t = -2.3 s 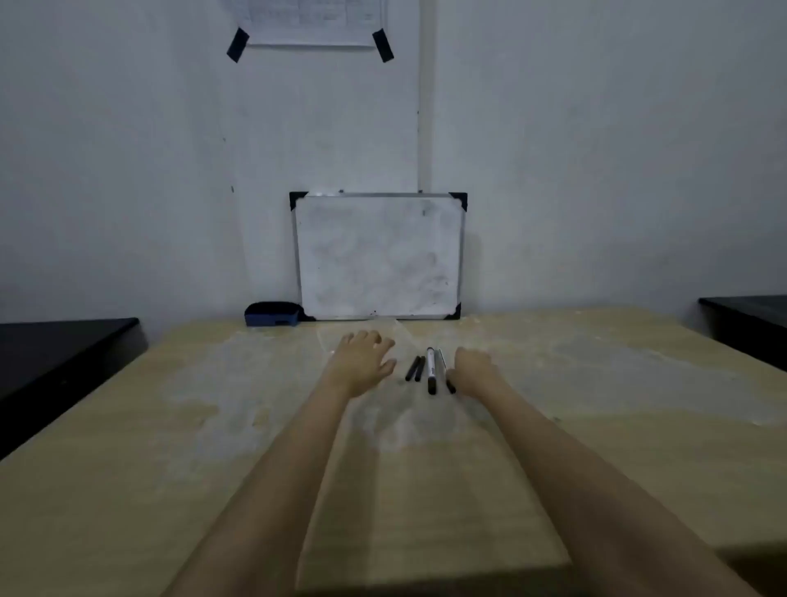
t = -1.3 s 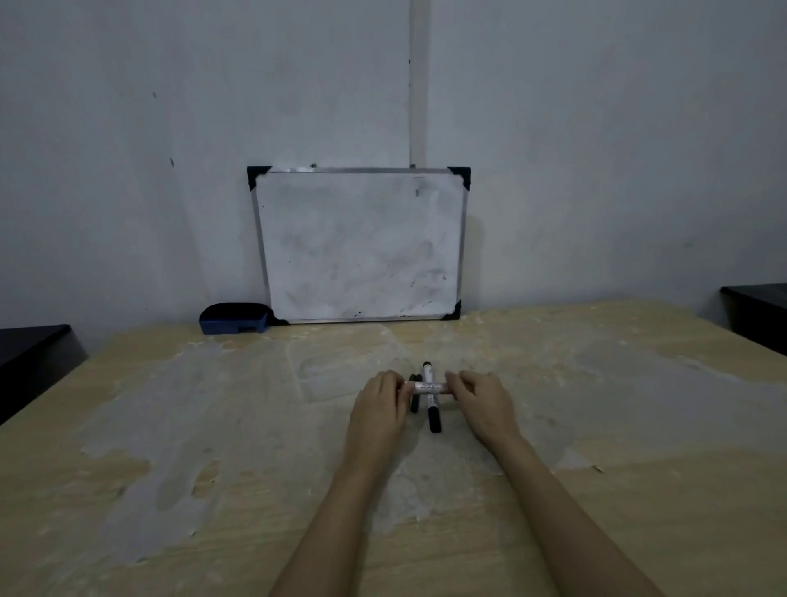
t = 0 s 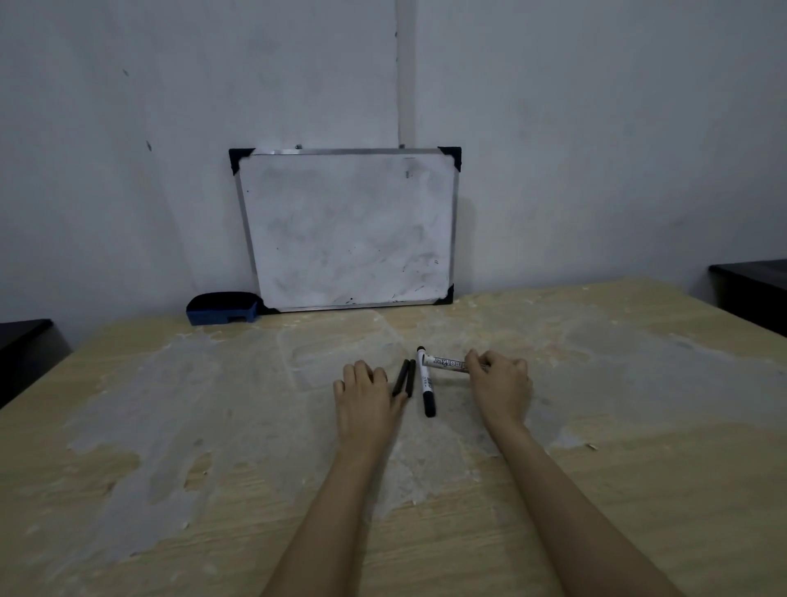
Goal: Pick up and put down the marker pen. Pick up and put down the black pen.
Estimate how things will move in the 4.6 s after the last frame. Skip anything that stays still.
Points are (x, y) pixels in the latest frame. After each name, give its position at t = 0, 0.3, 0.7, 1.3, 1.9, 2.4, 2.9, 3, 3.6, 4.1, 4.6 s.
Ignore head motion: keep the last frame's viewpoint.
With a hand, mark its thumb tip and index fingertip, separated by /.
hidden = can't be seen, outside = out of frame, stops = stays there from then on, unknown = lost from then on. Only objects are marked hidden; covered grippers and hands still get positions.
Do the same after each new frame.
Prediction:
white marker with printed label and black cap: (451, 364) (436, 363) (404, 333) (460, 363) (451, 377) (456, 365) (449, 365) (442, 363) (452, 364) (438, 365) (426, 370)
black pen-like ink refill: (401, 377) (401, 377) (401, 377) (401, 377) (400, 373) (398, 367) (403, 365) (402, 360) hidden hidden hidden
dark brown ink refill: hidden hidden (386, 367) (358, 349) (351, 342) stops
small white marker end piece: hidden hidden hidden (365, 393) hidden hidden hidden hidden (388, 374) (393, 369) (386, 370)
left hand: (403, 384)/(380, 371) (382, 347)/(395, 354) (378, 352)/(400, 359) (350, 322)/(327, 322) (394, 380)/(384, 374) (371, 384)/(382, 362) (387, 365)/(390, 354) (404, 367)/(391, 345) (381, 374)/(386, 368) (385, 369)/(393, 364) (380, 369)/(390, 361)
right hand: (473, 348)/(468, 365) (454, 339)/(456, 361) (408, 295)/(426, 302) (480, 350)/(478, 363) (464, 363)/(465, 375) (471, 346)/(477, 356) (459, 346)/(465, 356) (454, 345)/(459, 357) (466, 348)/(470, 361) (448, 347)/(454, 357) (418, 372)/(434, 368)

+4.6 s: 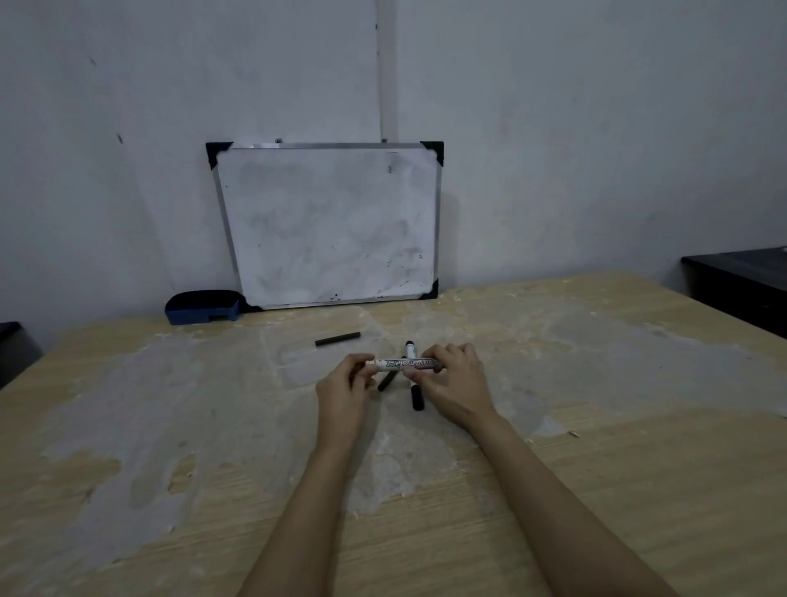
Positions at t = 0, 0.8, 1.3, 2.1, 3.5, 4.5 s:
white marker with printed label and black cap: (412, 364) (409, 370) (439, 355) hidden hidden hidden
white marker with black cap and black end: (414, 378) (414, 378) (413, 371) (408, 316) (434, 357) (428, 329)
small black marker end plug: (409, 343) (409, 343) (408, 344) (381, 293) (348, 381) (344, 384)
left hand: (367, 365)/(376, 357) (371, 369)/(383, 366) (427, 377)/(413, 353) (380, 339)/(372, 328) (361, 361)/(338, 362) (387, 358)/(403, 361)
right hand: (404, 367)/(420, 363) (407, 368)/(422, 376) (456, 366)/(455, 359) (420, 331)/(416, 317) (429, 342)/(439, 357) (436, 303)/(453, 284)

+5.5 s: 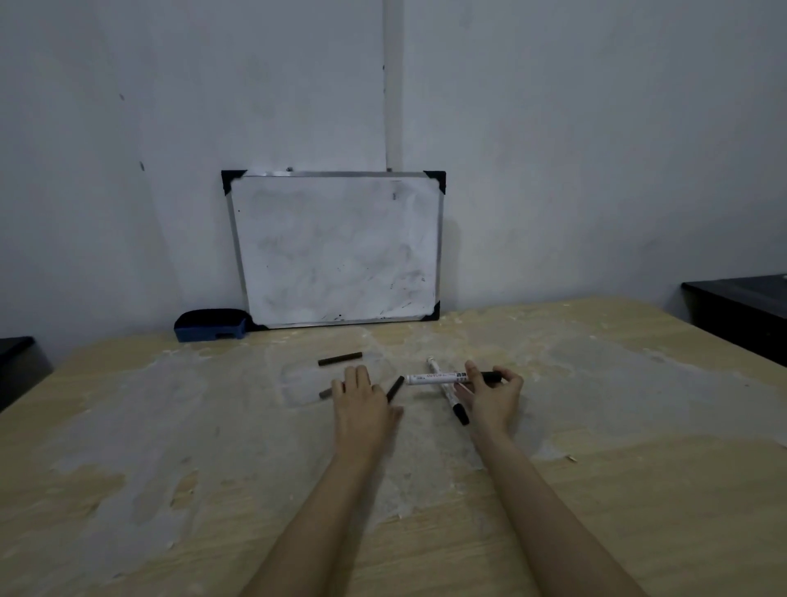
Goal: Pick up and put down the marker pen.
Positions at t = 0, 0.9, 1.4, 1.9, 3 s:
white marker with black cap and black end: (451, 378) (442, 374) (447, 367) (432, 379) (414, 382)
small black marker end plug: hidden hidden hidden (382, 391) (365, 391)
left hand: (395, 398)/(372, 386) (374, 386)/(373, 375) (357, 403)/(355, 398) (382, 389)/(385, 382) (363, 389)/(368, 383)
right hand: (469, 363)/(491, 366) (457, 360)/(477, 357) (462, 358)/(473, 360) (447, 359)/(469, 359) (414, 367)/(443, 365)

